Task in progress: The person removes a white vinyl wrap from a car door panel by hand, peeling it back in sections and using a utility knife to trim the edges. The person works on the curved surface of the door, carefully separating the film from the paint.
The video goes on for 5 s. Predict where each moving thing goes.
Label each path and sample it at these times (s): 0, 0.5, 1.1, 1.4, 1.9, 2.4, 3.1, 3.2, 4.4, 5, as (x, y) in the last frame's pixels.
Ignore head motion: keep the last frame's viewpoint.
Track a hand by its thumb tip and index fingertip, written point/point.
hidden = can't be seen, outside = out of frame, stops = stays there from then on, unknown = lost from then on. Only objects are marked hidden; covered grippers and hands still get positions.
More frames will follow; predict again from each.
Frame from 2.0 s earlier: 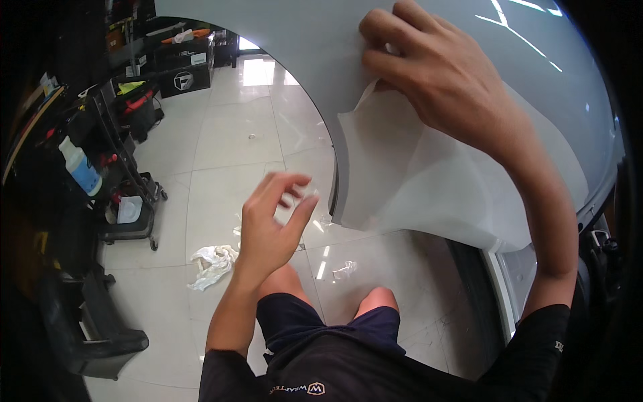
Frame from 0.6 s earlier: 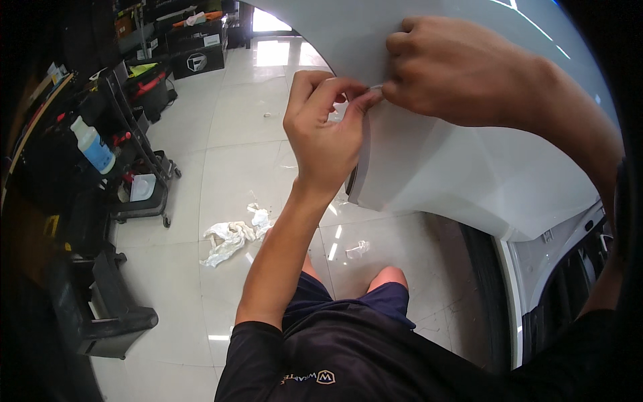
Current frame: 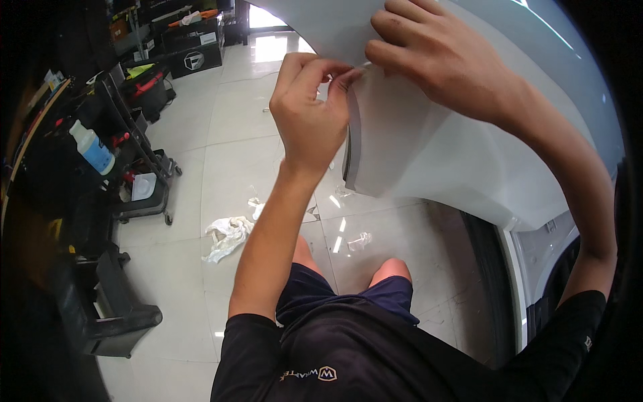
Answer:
white vinyl wrap sheet: (442, 146) (465, 163) (489, 150) (479, 168) (484, 162) (506, 129) (506, 152) (504, 143) (520, 143) (516, 158)
left hand: (353, 73)/(345, 67) (382, 68)/(365, 49) (414, 30)/(383, 29) (417, 51)/(395, 50) (392, 91)/(385, 86) (425, 112)/(393, 103) (423, 131)/(409, 127) (423, 136)/(411, 133) (394, 93)/(417, 80) (399, 125)/(403, 126)
right hand: (390, 66)/(388, 53) (392, 62)/(393, 55) outside/(478, 12) (388, 9)/(426, 64) (406, 63)/(422, 77) (428, 96)/(425, 134) (391, 159)/(391, 173) (392, 163)/(392, 177) (444, 100)/(445, 95) (449, 132)/(458, 132)

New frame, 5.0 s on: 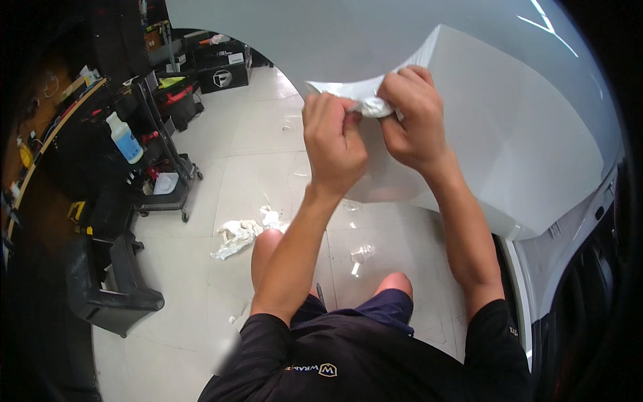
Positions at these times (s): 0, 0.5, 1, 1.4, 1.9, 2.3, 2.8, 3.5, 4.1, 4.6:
white vinyl wrap sheet: (467, 126) (455, 104) (452, 96) (450, 90) (444, 80) (457, 95) (481, 120) (502, 130) (531, 137) (492, 111)
left hand: (352, 110)/(353, 110) (360, 137)/(365, 123) (330, 108)/(335, 96) (337, 116)/(341, 107) (347, 182)/(349, 181) (327, 72)/(355, 129) (342, 113)/(355, 138) (393, 100)/(382, 53) (470, 109)/(460, 76) (420, 104)/(426, 79)
right hand: (394, 111)/(396, 106) (395, 137)/(398, 126) (390, 133)/(394, 122) (391, 137)/(401, 127) (389, 135)/(401, 125) (389, 127)/(393, 116) (400, 129)/(408, 124) (420, 111)/(425, 108) (487, 139)/(491, 137) (485, 130)/(448, 130)

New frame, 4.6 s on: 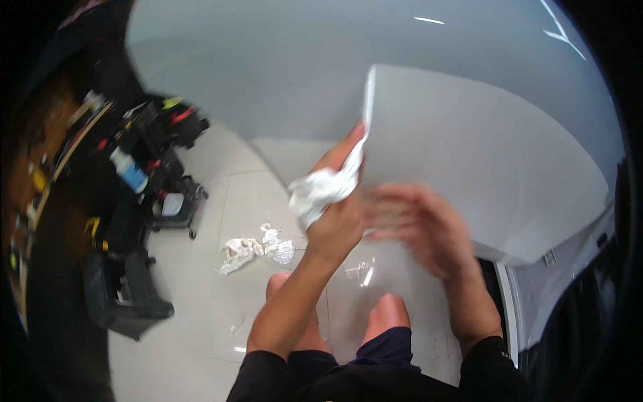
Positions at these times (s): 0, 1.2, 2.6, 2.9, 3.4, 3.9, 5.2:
white vinyl wrap sheet: (442, 156) (452, 193) (454, 157) (451, 148) (448, 144) (449, 151) (472, 160)
left hand: (348, 161)/(354, 130) (381, 192)/(358, 218) (356, 179)/(393, 164) (361, 172)/(396, 159) (393, 170)/(404, 164) (395, 163)/(397, 182) (364, 119)/(355, 108)
right hand: (426, 184)/(383, 185) (379, 202)/(372, 205) (441, 176)/(447, 173) (444, 169)/(451, 170) (443, 169)/(451, 175) (445, 178)/(453, 186) (437, 151)/(443, 160)

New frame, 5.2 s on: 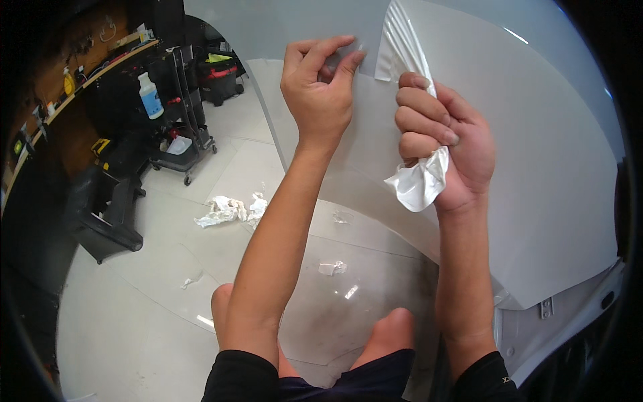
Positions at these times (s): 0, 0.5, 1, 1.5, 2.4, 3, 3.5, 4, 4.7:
white vinyl wrap sheet: (472, 100) (477, 106) (474, 106) (475, 111) (487, 131) (493, 164) (492, 171) (509, 189) (526, 205)
left hand: (364, 57)/(355, 41) (364, 55)/(357, 44) (358, 53)/(353, 44) (358, 53)/(353, 44) (353, 56)/(342, 48) (393, 46)/(344, 71) (379, 67)/(343, 92) (416, 112)/(379, 132) (458, 194)/(427, 208)
right hand: (431, 87)/(433, 86) (429, 90)/(432, 90) (424, 91)/(427, 92) (422, 91)/(426, 92) (419, 89)/(419, 94) (379, 86)/(390, 89) (396, 125)/(406, 136) (432, 184)/(434, 199) (465, 269)/(463, 283)

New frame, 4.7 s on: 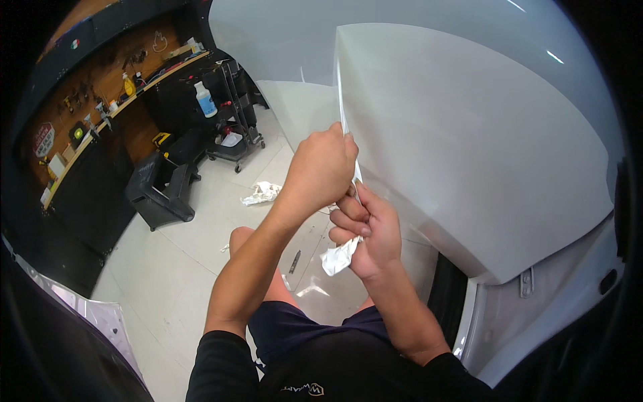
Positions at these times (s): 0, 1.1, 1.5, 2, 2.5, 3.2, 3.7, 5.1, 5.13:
white vinyl wrap sheet: (427, 141) (448, 146) (444, 151) (434, 158) (451, 158) (466, 169) (471, 170) (467, 169) (466, 173)
left hand: (350, 135)/(341, 149) (345, 190)/(339, 187) (356, 231)/(349, 227) (373, 273)/(371, 265) (390, 309)/(388, 299) (385, 349)/(387, 340) (389, 92)/(426, 98) (370, 175)/(387, 196) (364, 175)/(381, 198)
right hand: (361, 184)/(355, 191) (365, 100)/(365, 110) (384, 138)/(382, 141) (404, 184)/(397, 176) (427, 226)/(418, 231) (430, 282)/(421, 288) (424, 273)/(415, 280) (358, 259)/(352, 258) (355, 255)/(349, 252)

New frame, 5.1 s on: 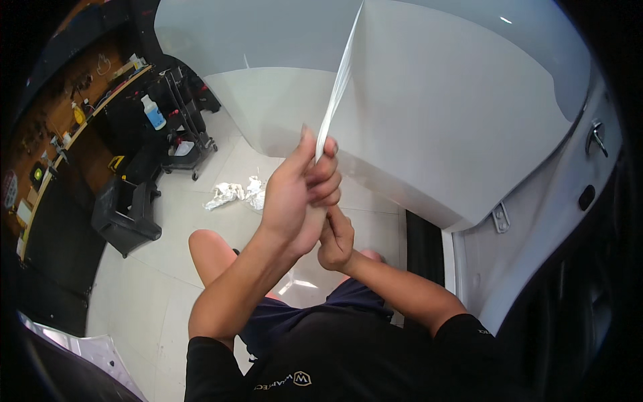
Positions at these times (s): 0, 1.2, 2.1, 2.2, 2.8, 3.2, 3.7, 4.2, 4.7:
white vinyl wrap sheet: (412, 116) (433, 118) (426, 59) (430, 57) (440, 88) (452, 107) (477, 126) (494, 145) (497, 137)
left hand: (312, 131)/(332, 150) (340, 106)/(352, 124) (370, 188)/(383, 213) (377, 201)/(389, 224) (409, 282)/(419, 301) (425, 325)/(433, 336) (462, 357)/(452, 374) (475, 380)/(472, 382) (462, 290)/(473, 270)
right hand: (321, 217)/(314, 217) (355, 80)/(363, 76) (366, 127)/(390, 113) (371, 133)/(396, 120) (406, 194)/(434, 172) (431, 233)/(456, 206) (443, 286)/(486, 252) (473, 304)/(503, 284) (498, 303)/(506, 274)

